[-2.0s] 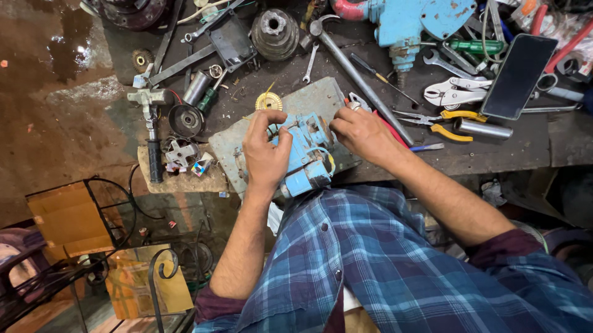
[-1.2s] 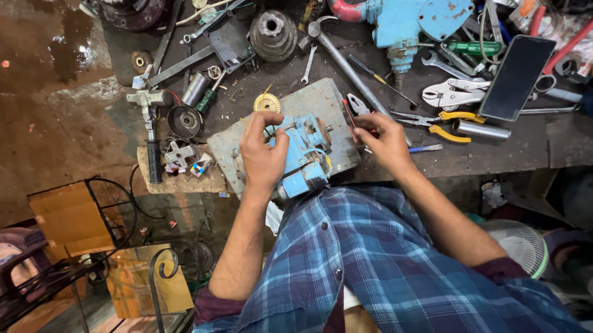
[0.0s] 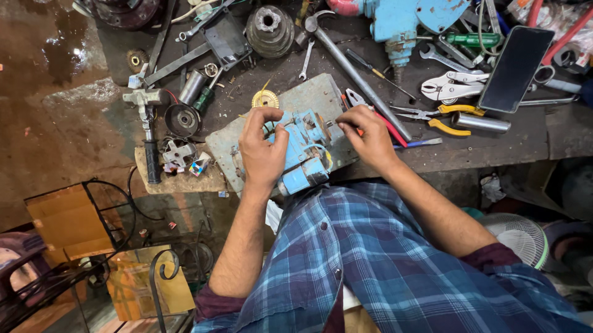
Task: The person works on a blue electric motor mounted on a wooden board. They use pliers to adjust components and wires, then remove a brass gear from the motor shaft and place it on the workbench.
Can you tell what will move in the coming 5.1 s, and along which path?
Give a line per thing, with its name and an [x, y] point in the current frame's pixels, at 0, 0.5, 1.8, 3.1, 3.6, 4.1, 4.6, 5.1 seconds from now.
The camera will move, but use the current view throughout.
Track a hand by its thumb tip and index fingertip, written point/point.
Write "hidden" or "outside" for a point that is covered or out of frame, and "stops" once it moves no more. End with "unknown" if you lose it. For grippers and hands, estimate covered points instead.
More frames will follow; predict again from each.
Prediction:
right hand: [342, 126]/[340, 120] [334, 130]/[332, 120] [339, 133]/[332, 123] [332, 131]/[330, 119] [337, 129]/[334, 122] [335, 131]/[333, 119] [329, 128]/[329, 123] [330, 127]/[327, 122]

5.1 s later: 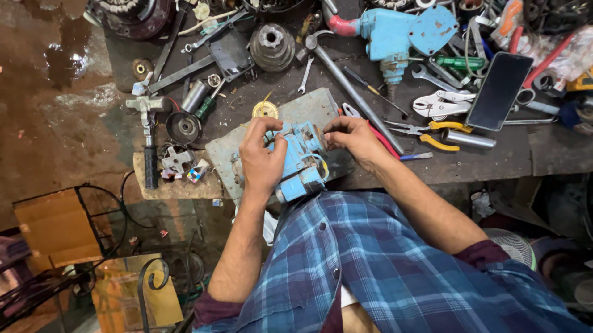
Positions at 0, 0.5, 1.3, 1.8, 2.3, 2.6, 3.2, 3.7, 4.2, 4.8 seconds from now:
red-handled pliers: [369, 125] [369, 125] [369, 125] [369, 125] [369, 125] [369, 125] [369, 125] [369, 125] [367, 133] [364, 137]
right hand: [327, 136]/[324, 132] [328, 135]/[326, 131] [336, 131]/[332, 127] [333, 140]/[330, 134] [335, 141]/[329, 130] [337, 137]/[333, 130] [333, 143]/[329, 133] [351, 134]/[350, 125] [364, 139]/[375, 125] [363, 153]/[383, 134]

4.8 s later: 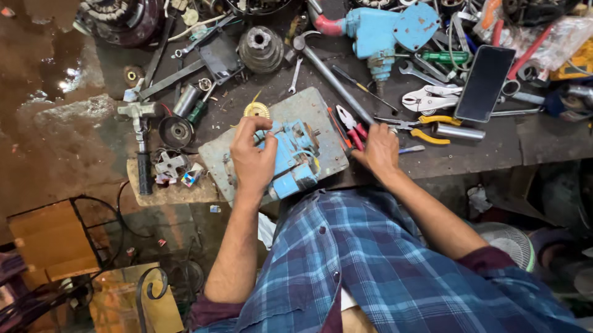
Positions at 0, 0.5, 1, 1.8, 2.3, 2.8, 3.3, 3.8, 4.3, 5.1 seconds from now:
blue electric motor on grey board: [284, 157] [282, 153] [282, 150] [287, 148] stops
red-handled pliers: [356, 132] [341, 153] [342, 146] [358, 104] stops
right hand: [357, 151]/[375, 132] [353, 181]/[359, 151] [352, 176]/[361, 146] [323, 134]/[321, 125] [327, 136]/[323, 127] [327, 135]/[323, 127] [331, 133]/[330, 123] [328, 137]/[325, 128] [327, 133]/[322, 123] [328, 134]/[325, 128]

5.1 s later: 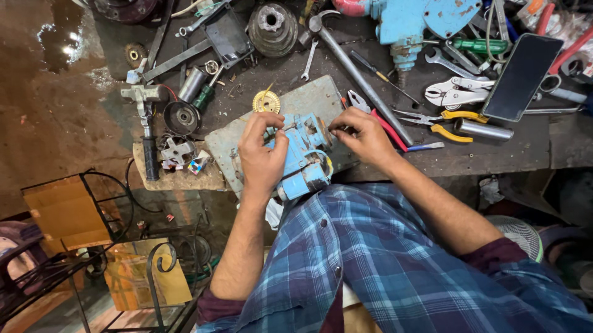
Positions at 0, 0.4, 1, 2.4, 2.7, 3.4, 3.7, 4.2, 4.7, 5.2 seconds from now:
right hand: [336, 134]/[334, 128] [336, 135]/[333, 126] [338, 133]/[332, 126] [330, 129]/[332, 127] [329, 129]/[331, 127] [342, 125]/[339, 125] [331, 130]/[334, 127] [331, 129]/[327, 124] [347, 120]/[342, 120] [332, 71]/[332, 68]

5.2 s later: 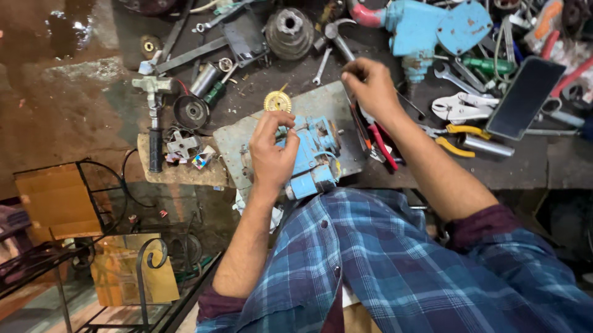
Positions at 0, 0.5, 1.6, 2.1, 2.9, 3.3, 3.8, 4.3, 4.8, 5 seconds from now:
blue electric motor on grey board: [302, 154] [285, 156] [289, 150] [291, 144] [293, 143] [296, 143] [297, 145] [287, 148] [278, 151] [268, 142]
brass gear: [277, 103] [262, 102] [372, 125] [348, 117] [347, 116] [355, 116] [365, 117] [375, 133] [366, 144] [360, 128]
left hand: [291, 129]/[289, 124] [241, 177]/[231, 173] [243, 165]/[224, 154] [277, 160]/[252, 149] [280, 159]/[258, 149] [280, 160]/[260, 149] [281, 160]/[260, 150] [231, 167]/[230, 161] [229, 157]/[237, 148] [215, 140]/[227, 133]
right hand: [347, 76]/[347, 73] [268, 111]/[262, 87] [370, 144]/[371, 110] [346, 142]/[341, 103] [346, 141]/[338, 106] [350, 142]/[345, 106] [372, 128]/[350, 109] [369, 121]/[363, 118] [346, 127]/[359, 122] [342, 110]/[351, 89]

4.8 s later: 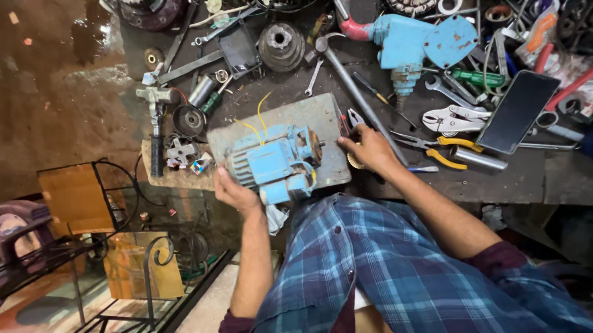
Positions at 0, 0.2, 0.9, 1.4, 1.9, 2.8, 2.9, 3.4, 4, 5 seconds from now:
blue electric motor on grey board: [270, 163] [259, 154] [284, 144] [286, 135] [281, 138] stops
brass gear: [355, 159] [347, 144] [362, 155] [365, 156] [377, 161] [350, 164] [351, 163] [340, 201] [345, 180] [344, 157]
left hand: [220, 168]/[230, 159] [209, 151]/[221, 145] [239, 118]/[242, 111] [245, 102]/[246, 95] [243, 101]/[250, 96] [244, 182]/[244, 174] [262, 195]/[259, 188] [324, 211]/[323, 197] [337, 199]/[335, 192] [314, 178]/[309, 178]
right hand: [339, 140]/[354, 134] [333, 124]/[345, 102] [356, 127]/[367, 116] [363, 127]/[371, 118] [376, 132]/[369, 134] [340, 173]/[360, 158] [340, 171]/[360, 157] [339, 213]/[352, 189] [335, 181]/[352, 161] [333, 166]/[353, 148]

